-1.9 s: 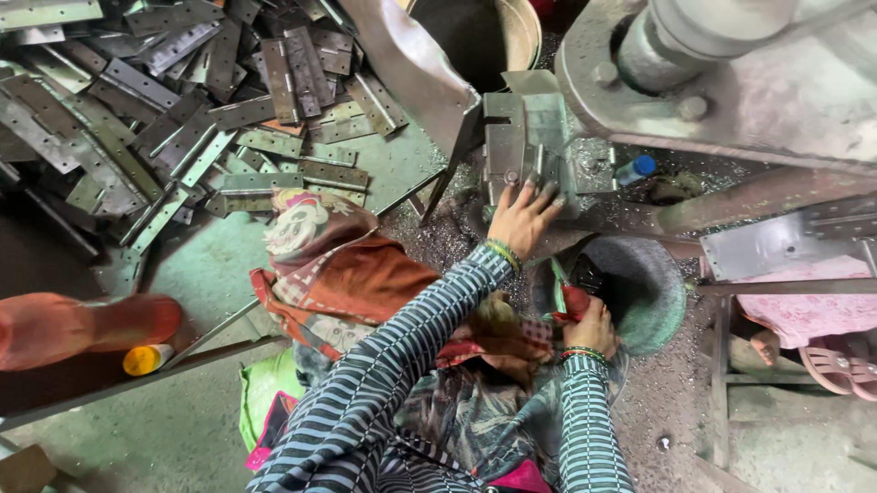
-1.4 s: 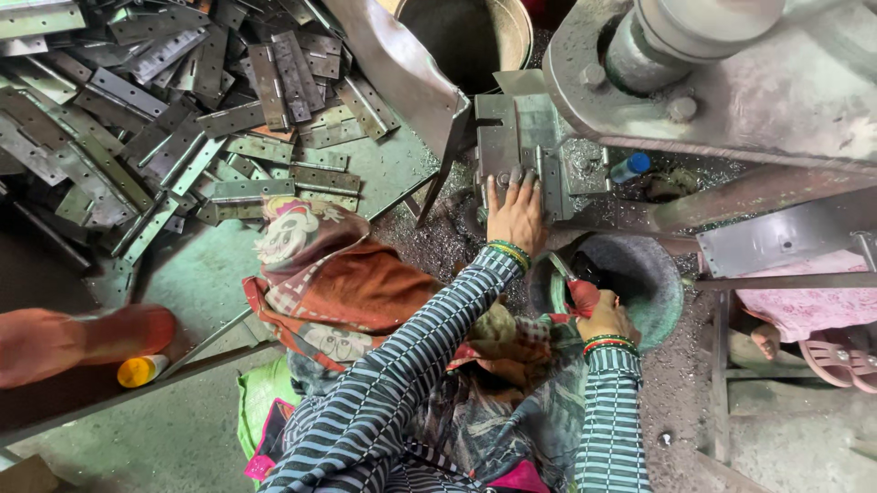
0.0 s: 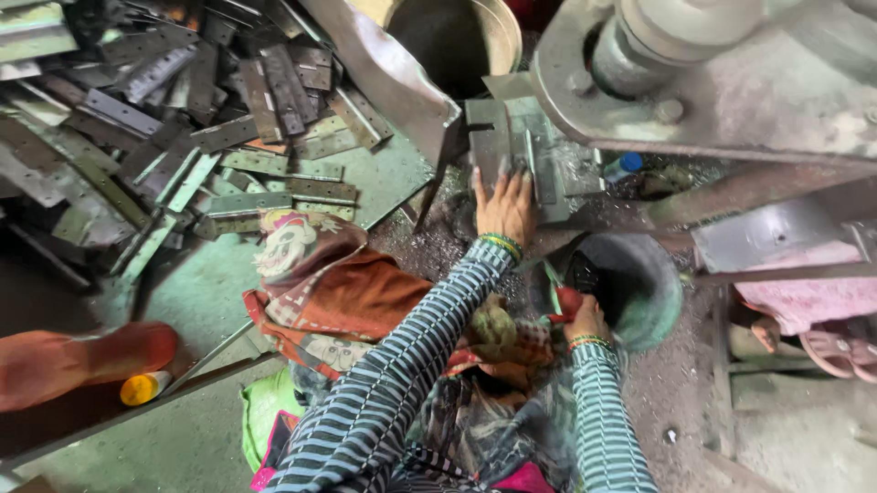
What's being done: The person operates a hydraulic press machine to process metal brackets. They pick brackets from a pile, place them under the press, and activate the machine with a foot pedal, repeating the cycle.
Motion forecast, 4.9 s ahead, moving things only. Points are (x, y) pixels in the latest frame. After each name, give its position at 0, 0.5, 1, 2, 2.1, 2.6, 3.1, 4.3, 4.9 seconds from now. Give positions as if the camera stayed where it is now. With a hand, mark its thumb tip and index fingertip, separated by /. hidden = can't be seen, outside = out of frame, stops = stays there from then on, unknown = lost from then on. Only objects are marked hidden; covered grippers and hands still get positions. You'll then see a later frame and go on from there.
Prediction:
steel butt hinge: (532, 164) (532, 151) (532, 151) (525, 131) (526, 130) (524, 132) (524, 130) (527, 187) (536, 196)
left hand: (523, 205)/(524, 170) (521, 184)/(526, 156) (521, 184)/(526, 157) (511, 150)/(522, 125) (512, 151)/(523, 126) (508, 152)/(521, 126) (510, 152)/(524, 126) (542, 233)/(549, 206) (512, 217)/(524, 176)

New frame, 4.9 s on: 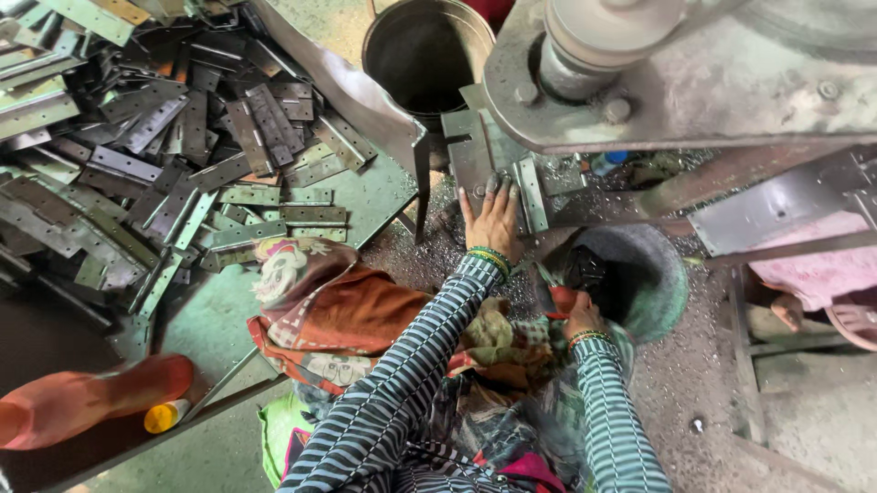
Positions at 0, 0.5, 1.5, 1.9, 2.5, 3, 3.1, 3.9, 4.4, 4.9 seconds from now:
steel butt hinge: (528, 196) (520, 185) (529, 197) (520, 188) (522, 186) (521, 186) (518, 176) (513, 172) (510, 162) (510, 151)
machine lever with red cloth-wrapped handle: (565, 299) (573, 296) (571, 298) (580, 288) (581, 289) (575, 296) (580, 292) (565, 301) (577, 293) (575, 297)
left hand: (506, 218)/(513, 177) (532, 225)/(508, 174) (516, 217)/(517, 184) (525, 215)/(509, 171) (529, 215)/(512, 180) (524, 230)/(510, 187) (524, 217)/(507, 173) (511, 215)/(505, 177) (501, 196)/(508, 161) (493, 183)/(507, 147)
right hand: (564, 321)/(579, 294) (575, 326)/(594, 298) (579, 323)/(593, 296) (584, 319)/(605, 289) (585, 320)/(605, 291) (579, 323)/(594, 290) (583, 322)/(601, 291) (570, 328)/(589, 299) (580, 325)/(600, 297) (579, 323)/(594, 296)

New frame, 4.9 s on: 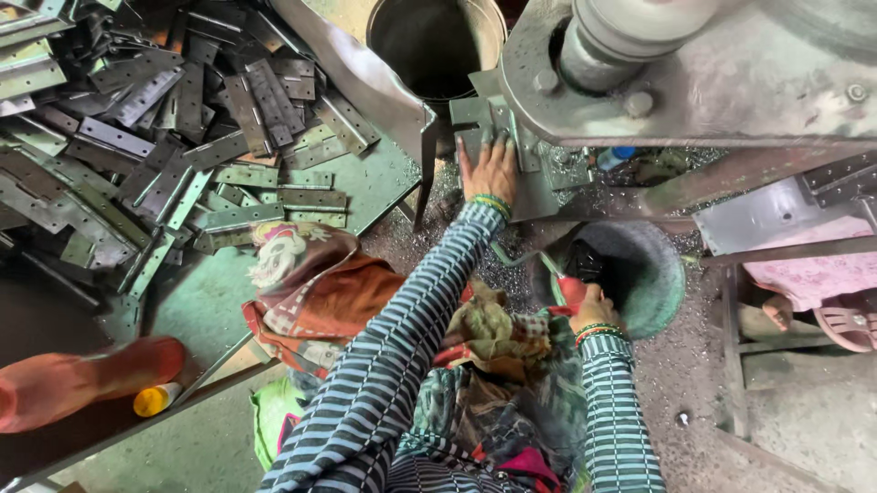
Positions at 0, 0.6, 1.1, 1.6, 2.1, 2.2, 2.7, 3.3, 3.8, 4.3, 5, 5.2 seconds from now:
steel butt hinge: (514, 141) (510, 126) (499, 132) (510, 134) (510, 129) (508, 134) (510, 122) (510, 121) (468, 70) hidden hidden hidden
left hand: (496, 172)/(511, 136) (492, 167)/(508, 139) (500, 177)/(506, 150) (490, 186)/(505, 153) (503, 180)/(505, 152) (501, 183)/(503, 151) (501, 188)/(507, 154) (510, 189)/(513, 164) (508, 195)/(514, 159) (261, 253)/(254, 244) (351, 178)/(350, 162) (315, 170)/(281, 142)
right hand: (574, 317)/(590, 290) (565, 313)/(584, 288) (561, 311)/(580, 290) (568, 315)/(586, 283) (576, 313)/(594, 282) (573, 311)/(590, 282) (576, 311)/(593, 282) (565, 312)/(586, 282) (583, 304)/(596, 276) stops

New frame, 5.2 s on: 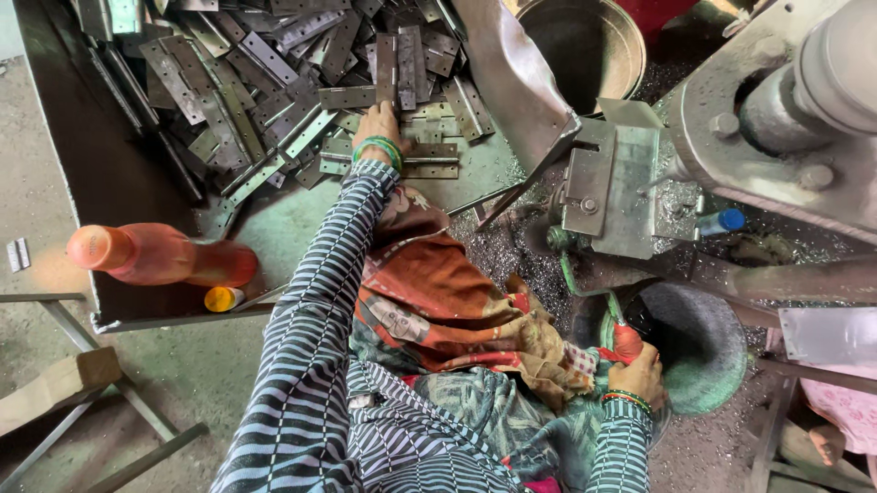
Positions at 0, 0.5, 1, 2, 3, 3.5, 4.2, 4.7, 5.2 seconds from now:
steel butt hinge: hidden hidden (361, 122) (603, 224) (613, 217) (615, 218) (614, 200) (612, 201) (616, 186)
machine lever with red cloth-wrapped handle: (626, 342) (624, 343) (622, 343) (611, 346) (621, 346) (610, 347) stops
left hand: (410, 143)/(389, 107) (391, 141)/(383, 125) (380, 138)/(378, 127) (571, 268)/(610, 255) (592, 245)/(606, 212) (591, 256)/(605, 214) (586, 239)/(605, 205) (587, 243)/(600, 207) (593, 221)/(611, 186)
right hand: (618, 364)/(645, 347) (616, 365)/(644, 345) (615, 365)/(641, 345) (607, 369)/(632, 349) (614, 370)/(642, 348) (602, 367)/(630, 346) (612, 370)/(636, 348) (598, 363)/(624, 348) (604, 372)/(634, 350)

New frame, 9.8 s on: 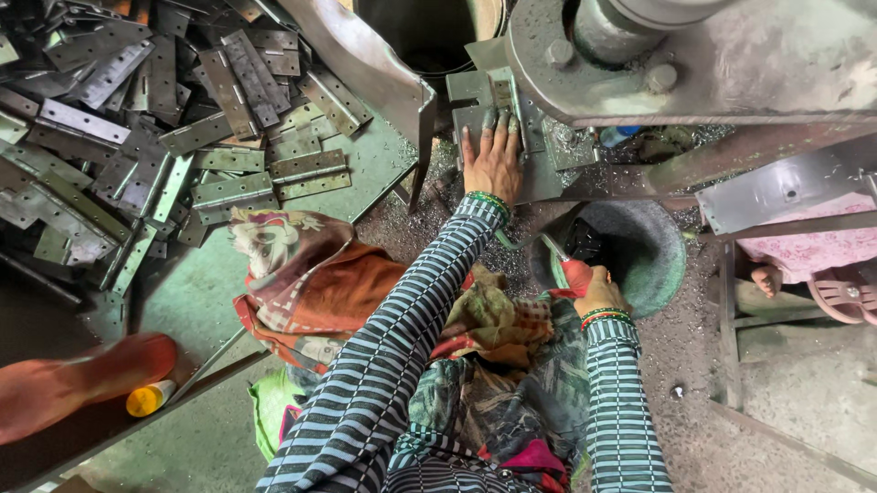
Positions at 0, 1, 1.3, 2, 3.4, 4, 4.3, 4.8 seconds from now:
left hand: (517, 165)/(512, 122) (507, 155)/(511, 117) (505, 156)/(510, 117) (507, 153)/(512, 116) (494, 134)/(506, 97) (497, 132)/(507, 92) (499, 136)/(505, 99) (503, 145)/(511, 106)
right hand: (581, 300)/(594, 273) (570, 295)/(587, 269) (573, 296)/(591, 267) (579, 295)/(598, 265) (573, 298)/(590, 269) (574, 299)/(593, 267) (562, 296)/(578, 270) (573, 298)/(586, 271)

